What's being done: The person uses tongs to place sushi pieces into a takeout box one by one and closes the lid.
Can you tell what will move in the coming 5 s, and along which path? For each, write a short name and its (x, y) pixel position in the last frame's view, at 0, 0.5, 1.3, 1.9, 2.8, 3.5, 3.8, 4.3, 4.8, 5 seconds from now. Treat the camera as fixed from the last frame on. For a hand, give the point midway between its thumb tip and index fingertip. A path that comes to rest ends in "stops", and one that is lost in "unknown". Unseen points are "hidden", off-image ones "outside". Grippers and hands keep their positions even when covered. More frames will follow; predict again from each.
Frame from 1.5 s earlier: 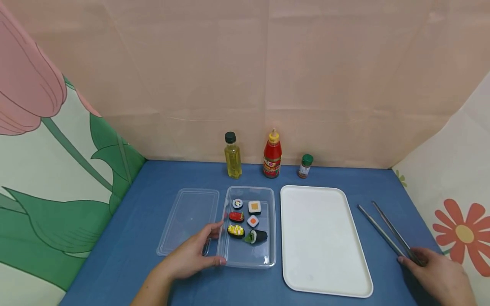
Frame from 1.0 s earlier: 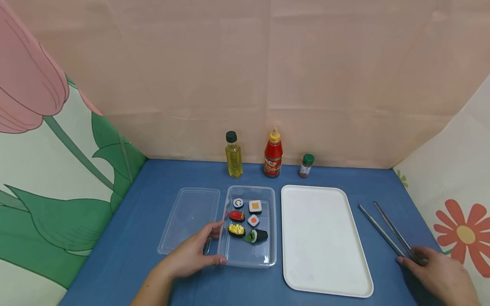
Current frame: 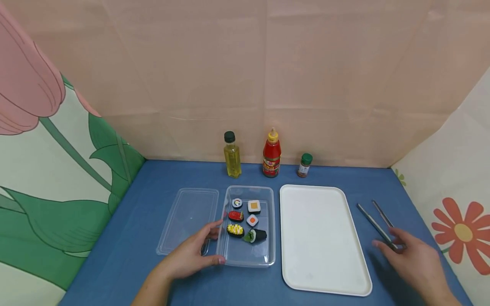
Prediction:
left hand: (221, 237) (221, 237) (221, 236) (221, 236) (199, 237) (174, 235) (167, 238) (166, 240) (163, 241) (159, 240)
right hand: (377, 237) (351, 231) (307, 229) (279, 233) (234, 244) (190, 264) (182, 261) (183, 251) (186, 248) (186, 246)

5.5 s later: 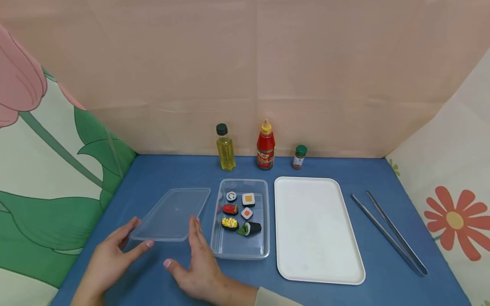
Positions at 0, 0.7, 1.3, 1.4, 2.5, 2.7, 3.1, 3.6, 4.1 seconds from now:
clear plastic lid: (174, 213) (169, 211) (170, 209) (172, 210) (217, 192) (226, 192) (236, 199) (240, 208) (240, 216)
left hand: (142, 228) (132, 219) (129, 216) (130, 216) (181, 198) (189, 192) (201, 189) (211, 195) (215, 204)
right hand: (177, 234) (193, 224) (209, 212) (213, 208) (250, 198) (256, 198) (262, 197) (262, 204) (263, 210)

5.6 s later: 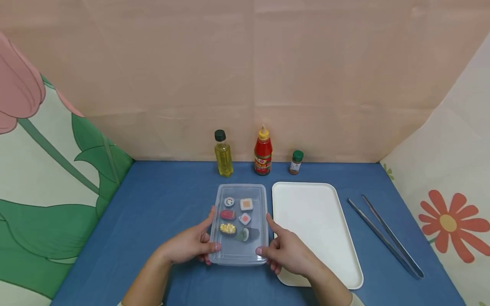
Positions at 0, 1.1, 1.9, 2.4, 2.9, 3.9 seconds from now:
left hand: (215, 225) (220, 200) (221, 197) stops
right hand: (257, 232) (254, 196) (256, 185) stops

